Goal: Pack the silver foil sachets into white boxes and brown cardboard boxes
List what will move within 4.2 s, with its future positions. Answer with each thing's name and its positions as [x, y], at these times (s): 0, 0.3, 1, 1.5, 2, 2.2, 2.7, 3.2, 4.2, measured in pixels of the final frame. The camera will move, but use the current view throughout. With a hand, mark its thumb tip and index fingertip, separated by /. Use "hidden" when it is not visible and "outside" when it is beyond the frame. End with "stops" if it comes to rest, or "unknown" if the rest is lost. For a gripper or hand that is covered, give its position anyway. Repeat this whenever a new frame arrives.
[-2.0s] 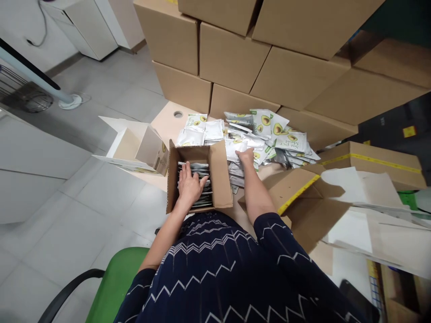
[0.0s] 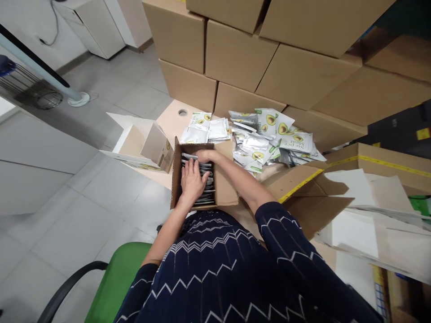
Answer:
bunch of silver foil sachets: hidden hidden hidden [252, 145] [252, 145] [247, 139] [211, 143] [197, 157] [197, 155]

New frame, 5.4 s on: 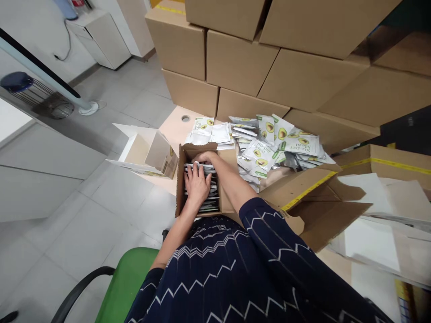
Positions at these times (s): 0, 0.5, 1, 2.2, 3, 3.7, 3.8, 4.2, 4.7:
bunch of silver foil sachets: [259, 155] [259, 155] [259, 155] [258, 153] [201, 149] [200, 150] [199, 153] stops

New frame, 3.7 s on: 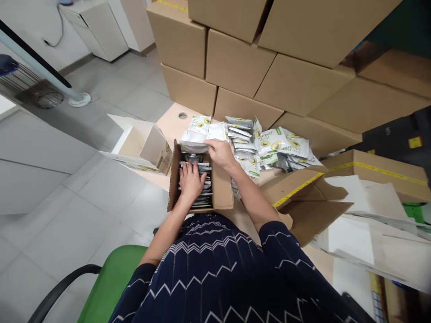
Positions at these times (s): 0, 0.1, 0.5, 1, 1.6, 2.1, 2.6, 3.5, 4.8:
bunch of silver foil sachets: [197, 146] [195, 149] [195, 148] [192, 148] [192, 155] [193, 157] [196, 161] stops
left hand: [205, 173]/[194, 162] [205, 173]/[194, 162] [205, 173]/[194, 162] [204, 174]/[194, 162] [204, 174]/[195, 163] [205, 174]/[195, 162] [201, 175]/[194, 163] [171, 206]/[160, 202] [170, 210]/[168, 199]
right hand: [209, 147]/[200, 144] [207, 150]/[201, 148] [206, 149]/[204, 148] [202, 146]/[197, 147] [199, 155]/[196, 154] [195, 156]/[196, 158] [207, 140]/[207, 142] [214, 154]/[208, 149] [223, 166]/[218, 159]

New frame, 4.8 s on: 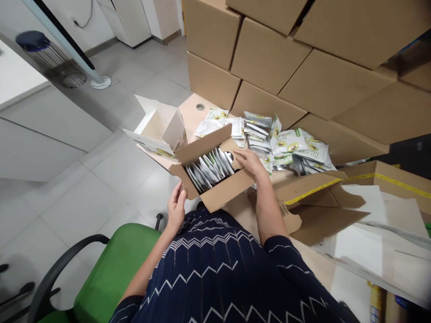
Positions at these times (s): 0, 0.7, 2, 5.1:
small brown cardboard box: [211, 170] [217, 168] [214, 165] [204, 95]
left hand: [184, 191]/[182, 182] [207, 205]/[205, 185] [197, 182]/[198, 174] [184, 73]/[180, 66]
right hand: [238, 158]/[233, 151] [243, 157]/[242, 163] [242, 156]/[237, 143] [219, 105]/[224, 108]

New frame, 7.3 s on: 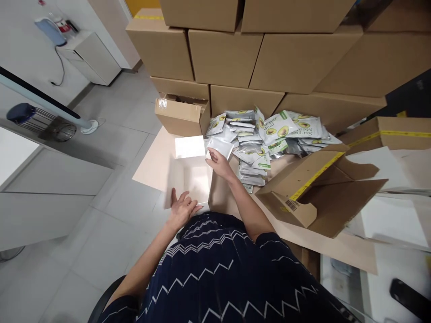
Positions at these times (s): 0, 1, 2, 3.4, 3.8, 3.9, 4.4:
stack of avocado-print foil sachets: [220, 148] [218, 150] [193, 150] hidden [219, 149] [220, 147] [235, 133]
left hand: [199, 207]/[200, 204] [194, 202]/[194, 203] [198, 205]/[194, 199] [196, 199]/[199, 198] stops
right hand: [205, 159]/[205, 146] [212, 161]/[209, 166] [203, 156]/[200, 148] unknown

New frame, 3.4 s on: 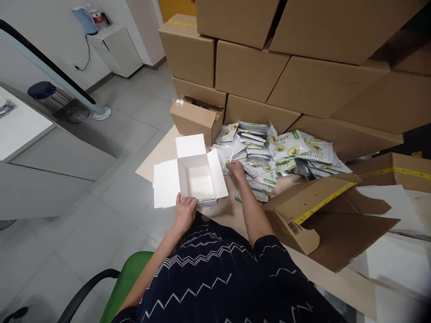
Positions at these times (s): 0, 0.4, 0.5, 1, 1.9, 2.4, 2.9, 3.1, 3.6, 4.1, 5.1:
stack of avocado-print foil sachets: hidden [226, 157] [228, 155] [246, 147] [198, 194] [202, 198] [206, 199] stops
bunch of avocado-print foil sachets: hidden hidden hidden hidden [227, 134] [227, 134] [227, 134] [227, 134] [226, 136] [231, 175] [231, 205]
left hand: [197, 203]/[199, 204] [197, 203]/[199, 205] [197, 203]/[199, 205] [196, 204]/[198, 206] [198, 204]/[200, 204] [197, 202]/[197, 191] [198, 202]/[201, 198] stops

